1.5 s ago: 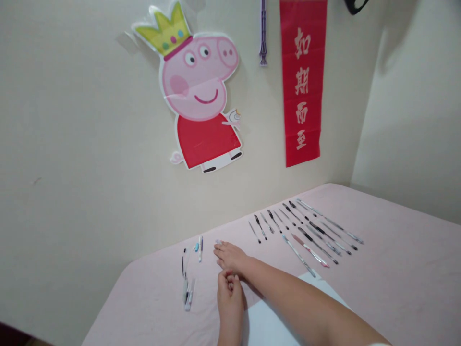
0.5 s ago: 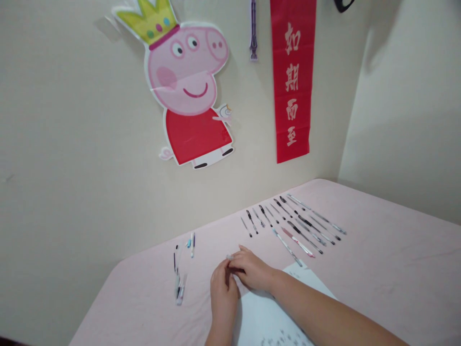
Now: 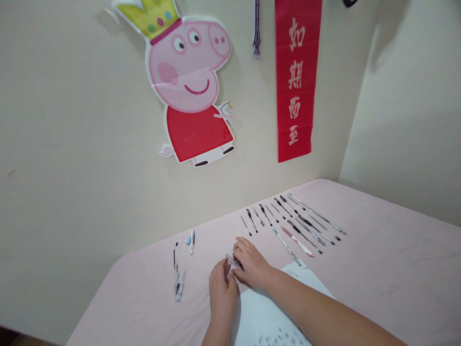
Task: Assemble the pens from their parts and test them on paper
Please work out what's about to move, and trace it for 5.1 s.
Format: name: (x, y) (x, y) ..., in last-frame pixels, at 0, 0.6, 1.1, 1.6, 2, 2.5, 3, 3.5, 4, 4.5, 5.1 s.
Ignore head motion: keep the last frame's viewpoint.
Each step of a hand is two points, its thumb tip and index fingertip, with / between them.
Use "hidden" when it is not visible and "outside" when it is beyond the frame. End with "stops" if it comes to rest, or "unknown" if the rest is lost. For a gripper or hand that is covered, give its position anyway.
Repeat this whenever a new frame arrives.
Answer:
lilac pen grip section: (230, 260) (231, 264) (229, 268) (228, 268) (227, 268) (228, 265) (229, 266) (228, 269) (229, 268) (227, 267) (224, 267)
right hand: (235, 269)/(233, 263) (235, 269)/(233, 270) (241, 257)/(236, 258) (241, 267)/(235, 264) (238, 258)/(233, 257) (234, 263)/(231, 262) (232, 266)/(233, 264) (243, 254)/(239, 255) (243, 261)/(242, 258) (238, 256)/(237, 256) (233, 263)/(231, 266)

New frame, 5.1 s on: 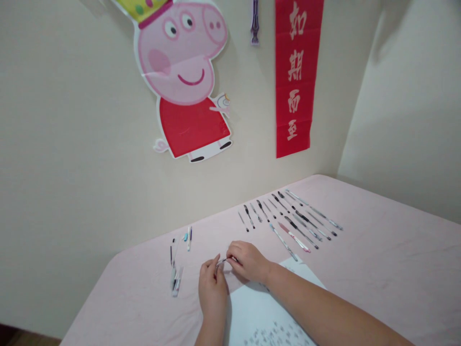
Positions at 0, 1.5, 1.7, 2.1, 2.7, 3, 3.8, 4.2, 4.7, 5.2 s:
lilac pen grip section: (220, 263) (221, 263) (221, 263) (219, 264) (204, 265) (201, 266) (209, 265) stops
black ink refill: (233, 254) (233, 254) (233, 254) (233, 256) (225, 263) (225, 264) (221, 259) (219, 259) (218, 258) (218, 254)
left hand: (220, 265)/(220, 256) (221, 264)/(221, 256) (221, 263)/(221, 255) (221, 264)/(220, 255) (205, 264)/(203, 257) (203, 265)/(203, 258) (212, 265)/(215, 257) (213, 264)/(214, 256) stops
right hand: (229, 259)/(227, 262) (237, 253)/(235, 251) (237, 259)/(238, 255) (241, 258)/(239, 256) (233, 268)/(230, 266) (232, 267)/(230, 266) (227, 260)/(221, 249) (231, 261)/(228, 257) (231, 260)/(231, 261) (233, 253)/(228, 251)

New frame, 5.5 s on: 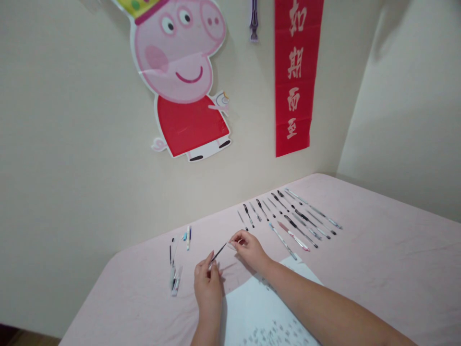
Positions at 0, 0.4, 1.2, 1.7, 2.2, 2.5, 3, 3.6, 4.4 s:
translucent white pen barrel: (233, 248) (233, 248) hidden hidden (234, 249) (234, 250) (237, 233) (237, 239) (230, 248)
right hand: (233, 243)/(232, 243) (233, 240)/(235, 238) (230, 246)/(231, 245) (229, 248)/(230, 244) (238, 253)/(237, 248) (239, 250)/(239, 250) (239, 231)/(240, 231) (244, 233)/(244, 234) (233, 246)/(233, 245)

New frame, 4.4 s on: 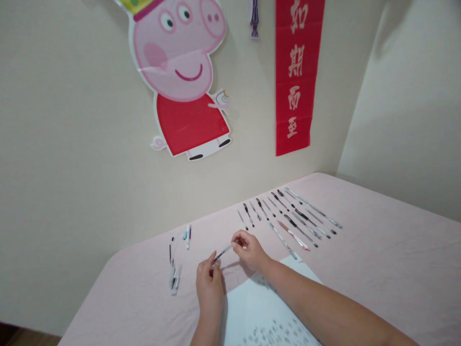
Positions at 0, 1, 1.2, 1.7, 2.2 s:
translucent white pen barrel: (230, 247) (224, 255) stops
right hand: (233, 246)/(233, 244) (228, 252)/(231, 254) (227, 251)/(236, 257) (233, 252)/(232, 254) (232, 251)/(233, 254)

